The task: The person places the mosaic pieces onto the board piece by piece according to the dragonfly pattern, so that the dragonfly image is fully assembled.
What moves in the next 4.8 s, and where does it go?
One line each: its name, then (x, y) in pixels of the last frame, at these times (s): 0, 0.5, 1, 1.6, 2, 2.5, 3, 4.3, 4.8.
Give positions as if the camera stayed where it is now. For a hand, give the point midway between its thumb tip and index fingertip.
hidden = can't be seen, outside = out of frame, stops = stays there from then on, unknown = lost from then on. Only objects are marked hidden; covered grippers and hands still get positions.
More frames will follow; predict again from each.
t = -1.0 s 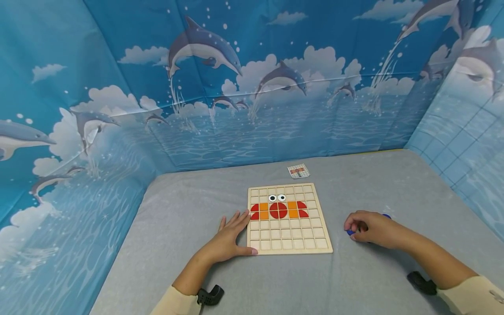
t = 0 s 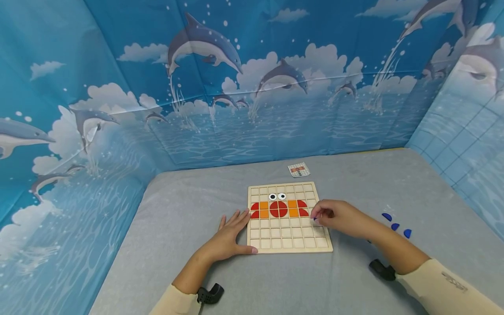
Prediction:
blue semicircle mosaic piece: (315, 219) (291, 220) (277, 221) stops
right hand: (322, 220) (298, 219) (285, 219) (285, 222) (285, 222) (290, 216) (314, 208) (368, 228) (369, 229)

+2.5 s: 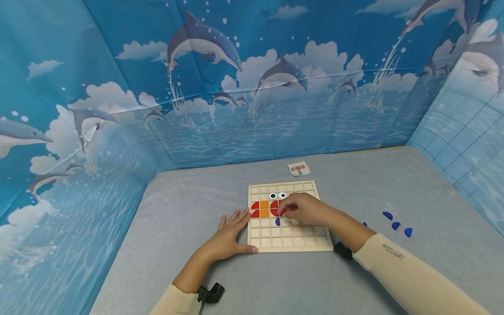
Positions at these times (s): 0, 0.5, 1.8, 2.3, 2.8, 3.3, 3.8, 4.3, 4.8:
blue semicircle mosaic piece: (365, 224) (365, 224) (363, 226) (362, 226) (356, 218) (332, 217) (305, 219) (288, 220) (282, 222)
right hand: (290, 215) (315, 207) (369, 226) (370, 228) (361, 219) (337, 217) (311, 218) (295, 218) (290, 219)

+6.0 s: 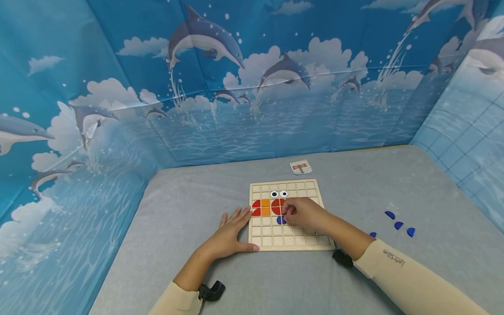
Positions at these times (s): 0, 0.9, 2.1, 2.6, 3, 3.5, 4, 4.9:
blue semicircle mosaic piece: (373, 234) (373, 234) (372, 236) (373, 236) (367, 233) (336, 226) (300, 223) (280, 229)
right hand: (293, 217) (337, 205) (378, 234) (379, 237) (375, 234) (342, 225) (309, 222) (287, 228)

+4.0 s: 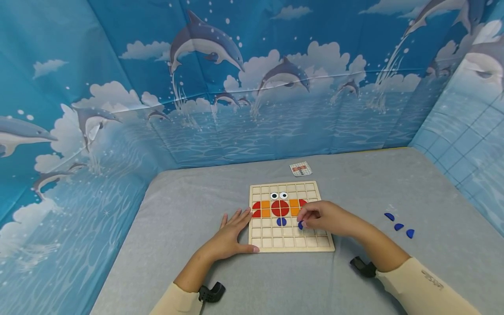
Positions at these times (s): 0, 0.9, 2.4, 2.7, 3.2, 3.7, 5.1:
blue semicircle mosaic piece: (300, 225) (280, 231) stops
blue semicircle mosaic piece: (389, 216) (389, 216) (389, 216) (389, 216) (389, 216) (388, 216) (376, 207)
right hand: (309, 224) (287, 229) (313, 212) (337, 207) (374, 204) (392, 211) (380, 208)

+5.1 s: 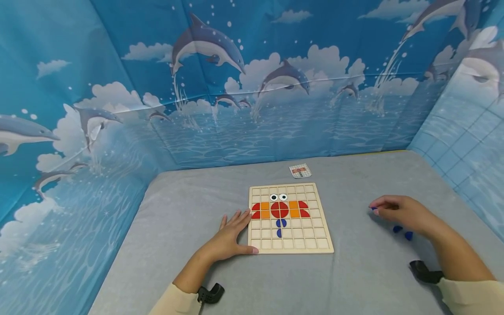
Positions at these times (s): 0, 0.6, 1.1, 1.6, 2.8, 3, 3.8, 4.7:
blue semicircle mosaic piece: (374, 209) (321, 221) (290, 228) (284, 233) stops
right hand: (379, 209) (327, 220) (298, 225) (291, 230) (293, 232) (293, 230) (296, 221) (359, 203)

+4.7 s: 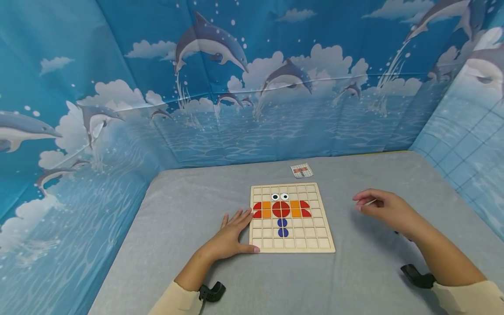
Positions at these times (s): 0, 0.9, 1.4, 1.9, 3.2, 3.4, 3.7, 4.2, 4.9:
blue semicircle mosaic piece: (396, 232) (398, 231) (399, 230) (397, 228) (306, 216) (297, 220) (282, 233) (281, 241) (282, 244)
right hand: (361, 203) (403, 223) (404, 229) (405, 229) (315, 215) (305, 219) (293, 231) (288, 239) (287, 242)

